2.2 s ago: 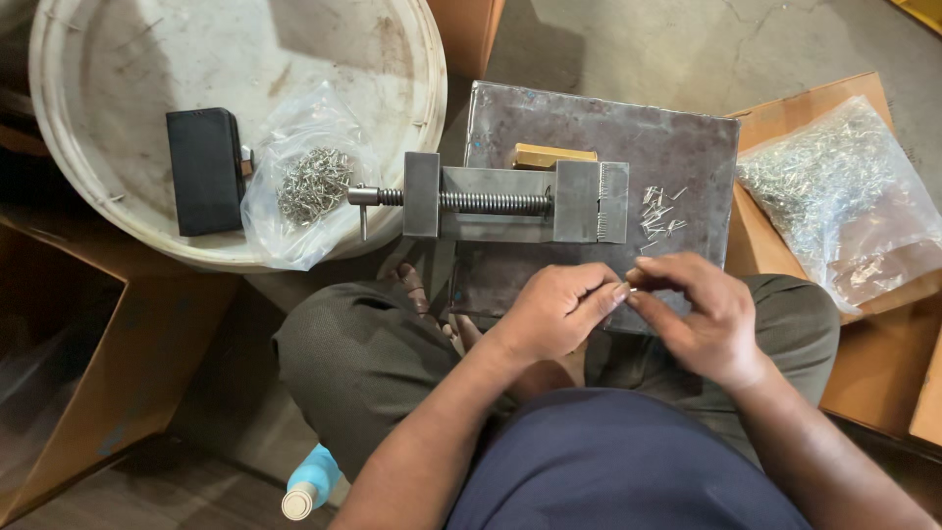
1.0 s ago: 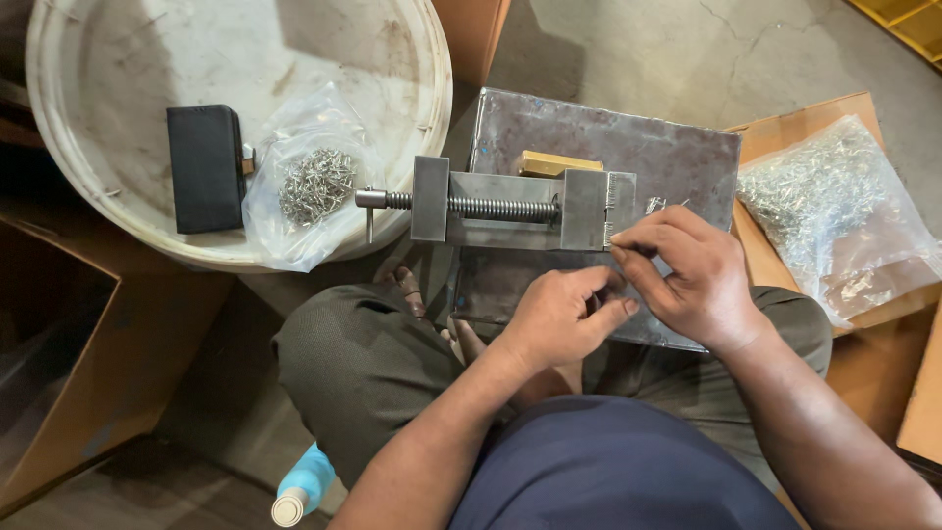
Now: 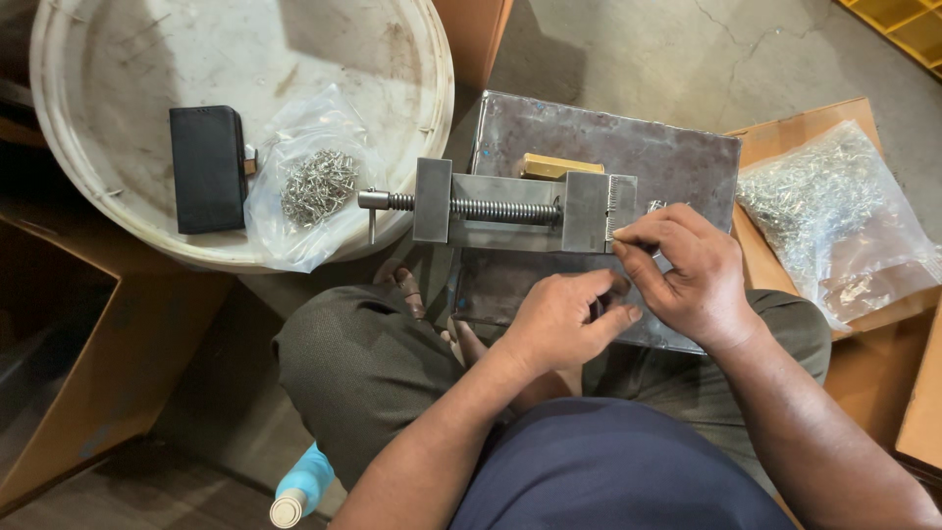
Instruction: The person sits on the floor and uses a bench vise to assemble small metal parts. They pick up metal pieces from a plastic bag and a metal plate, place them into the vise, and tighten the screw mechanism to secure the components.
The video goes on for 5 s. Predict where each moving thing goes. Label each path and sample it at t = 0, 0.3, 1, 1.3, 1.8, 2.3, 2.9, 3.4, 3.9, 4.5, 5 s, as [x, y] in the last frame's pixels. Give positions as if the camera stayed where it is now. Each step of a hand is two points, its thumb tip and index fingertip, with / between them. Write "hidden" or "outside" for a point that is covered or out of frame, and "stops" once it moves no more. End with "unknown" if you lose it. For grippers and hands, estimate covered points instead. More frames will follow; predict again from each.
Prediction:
small metal pin: hidden hidden hidden hidden [643, 257] [638, 260] [628, 292] [634, 283] [613, 245] [611, 243] hidden
right hand: [620, 246]/[624, 234] [620, 246]/[624, 234] [618, 255]/[619, 238] [632, 248]/[632, 232] [682, 264]/[685, 250] [646, 269]/[646, 259] [648, 294]/[641, 292] [648, 286]/[649, 277] [630, 252]/[632, 239] [627, 249]/[630, 236] [675, 229]/[675, 218]

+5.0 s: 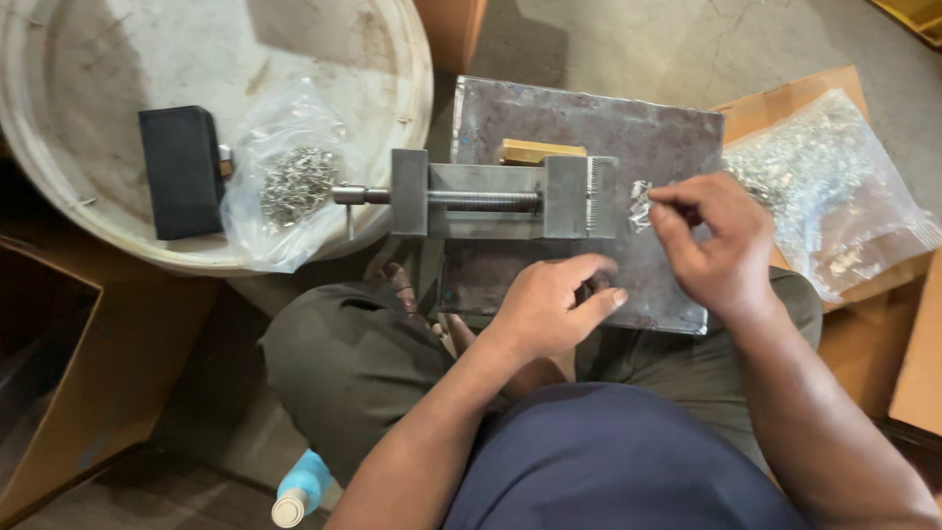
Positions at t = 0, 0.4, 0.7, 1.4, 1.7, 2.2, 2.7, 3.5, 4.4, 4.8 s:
small metal pin: hidden hidden hidden hidden hidden hidden [644, 227] [608, 268] [632, 236] [597, 225]
left hand: [618, 298]/[613, 275] [617, 297]/[609, 271] [615, 298]/[607, 273] [615, 295]/[606, 272] [612, 296]/[604, 271] [615, 300]/[607, 276] [613, 299]/[606, 273] [608, 278]/[607, 273] stops
right hand: [661, 206]/[660, 195] [671, 226]/[672, 214] [675, 214]/[676, 203] [653, 233]/[654, 221] [683, 222]/[682, 210] [656, 227]/[660, 208] [650, 232]/[654, 226] [617, 268]/[628, 262] [640, 241]/[646, 232] [615, 227]/[619, 224]

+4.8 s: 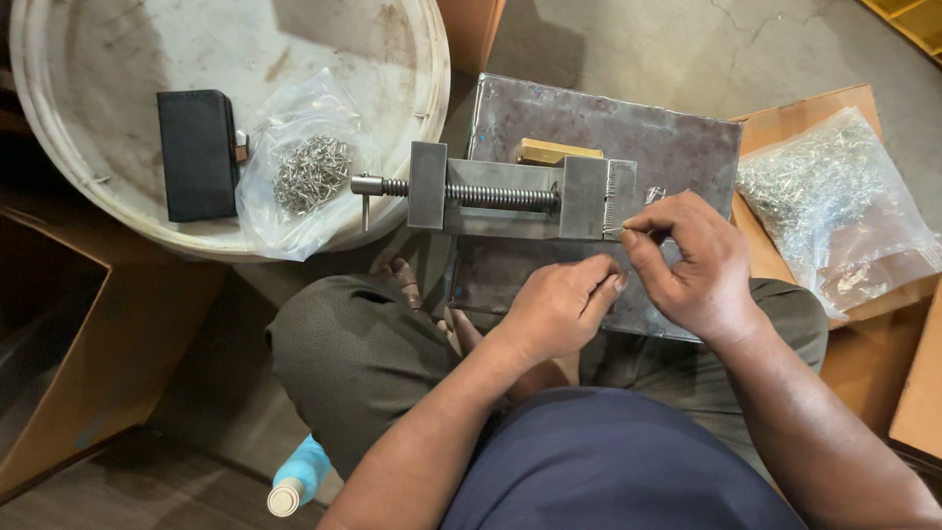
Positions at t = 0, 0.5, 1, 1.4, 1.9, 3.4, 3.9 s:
small metal pin: [625, 274] [626, 274] [626, 274] [630, 269] [616, 238] hidden hidden
left hand: [619, 282]/[614, 283] [618, 281]/[612, 283] [623, 284]/[615, 280] [624, 281]/[612, 281] [602, 249]/[544, 190] [599, 248]/[542, 188] [599, 245]/[557, 201]
right hand: [632, 232]/[637, 229] [627, 235]/[629, 221] [639, 282]/[641, 270] [645, 274]/[646, 264] [632, 242]/[640, 237] [639, 238]/[647, 226] [679, 245]/[683, 234]

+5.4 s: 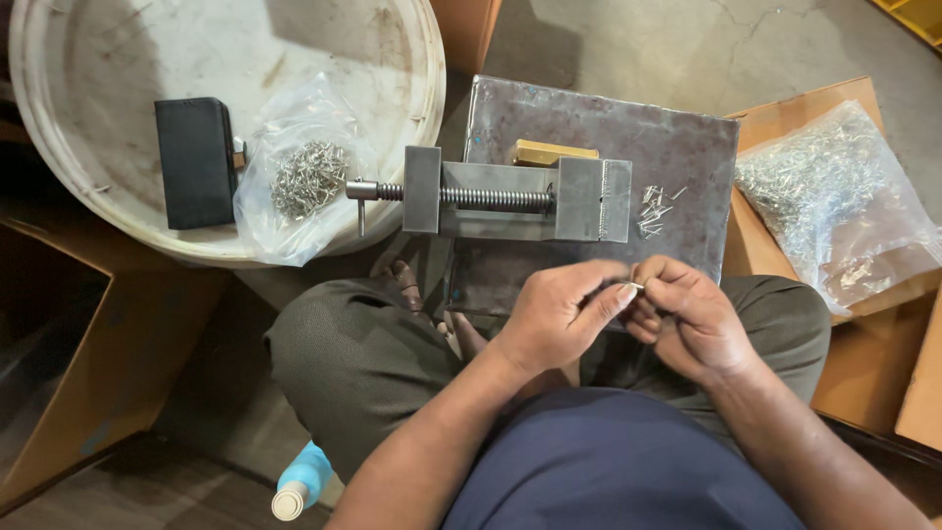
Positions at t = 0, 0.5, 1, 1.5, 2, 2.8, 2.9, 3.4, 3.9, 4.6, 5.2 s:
steel vise screw with T-handle: [362, 190] [362, 190] [362, 190] [362, 190] [362, 190] [362, 190] [362, 190] [362, 190] [362, 190] [315, 183] [340, 173]
small metal pin: [634, 286] [627, 290] [612, 240] [603, 237] hidden hidden hidden hidden hidden hidden hidden
left hand: [625, 290]/[626, 279] [618, 288]/[620, 306] [594, 244]/[547, 200] [593, 244]/[551, 194] [593, 245]/[545, 194] [600, 238]/[555, 195] [598, 236]/[552, 195] [596, 230]/[554, 194] [592, 239]/[557, 206] [326, 197]/[320, 184] [349, 166]/[320, 129]
right hand: [659, 284]/[647, 289] [636, 298]/[637, 288] [625, 242]/[633, 234] [611, 246]/[613, 232] [630, 246]/[634, 226] [632, 265]/[637, 247] [632, 263]/[636, 245] [638, 261]/[642, 241] [640, 263]/[643, 245] [635, 270]/[639, 253] [630, 269]/[633, 255]

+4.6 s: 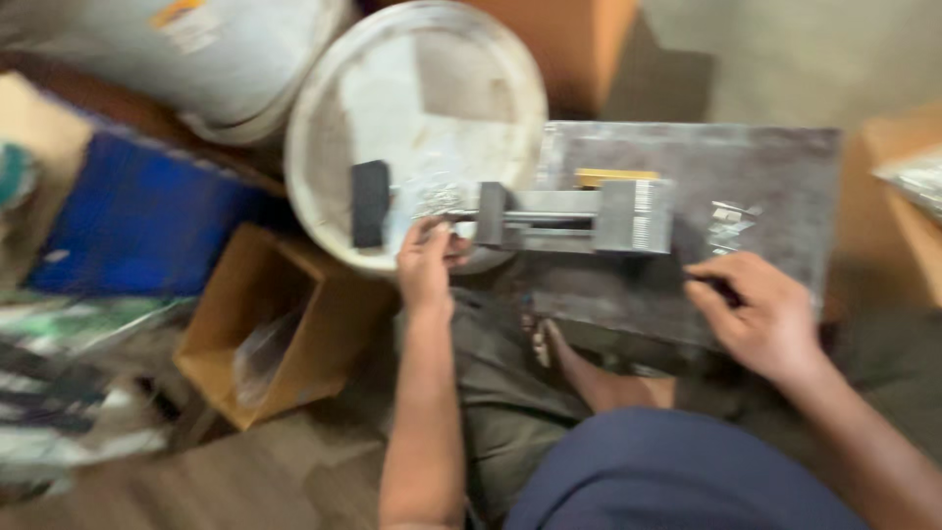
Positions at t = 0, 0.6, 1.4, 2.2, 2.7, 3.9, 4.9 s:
steel vise screw with T-handle: [439, 219] [442, 211] [440, 223] [462, 214] [463, 216] [442, 218] [442, 218]
left hand: [444, 228]/[443, 220] [445, 207]/[430, 185] [430, 229]/[424, 221] [475, 194]/[468, 211] [471, 194]/[460, 219] [441, 201]/[420, 194] [655, 270]/[575, 214]
right hand: [693, 287]/[698, 270] [682, 285]/[687, 271] [678, 292]/[685, 277] [546, 249]/[553, 150] [561, 250]/[556, 201] [557, 191]/[579, 189] [556, 205]/[580, 193]

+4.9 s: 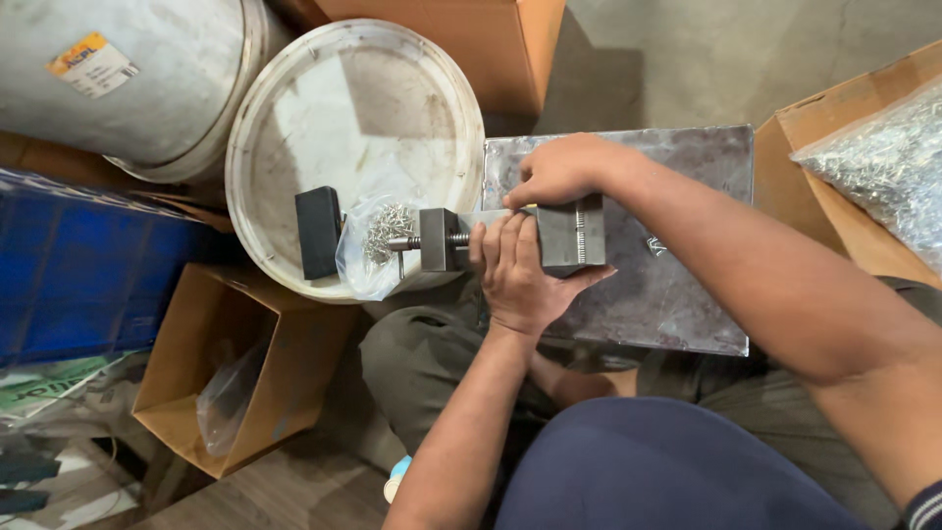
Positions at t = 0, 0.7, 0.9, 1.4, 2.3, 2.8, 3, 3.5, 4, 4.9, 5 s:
brass bar: hidden hidden [565, 187] [563, 199] [559, 222] hidden hidden hidden hidden hidden [568, 208]
left hand: [612, 266]/[528, 217] [599, 268]/[532, 217] [602, 264]/[530, 215] [602, 264]/[532, 214] [599, 261]/[529, 216] [599, 262]/[526, 213] [598, 257]/[529, 215] [594, 258]/[528, 211] [597, 258]/[530, 214] stops
right hand: [509, 206]/[533, 189] [589, 78]/[598, 134] [571, 108]/[584, 171] [593, 122]/[605, 184] [558, 163]/[576, 214] [572, 178]/[592, 228] [560, 196]/[580, 238] [556, 210]/[578, 252] [561, 211]/[583, 253] [563, 174]/[575, 217] [584, 153]/[590, 200]

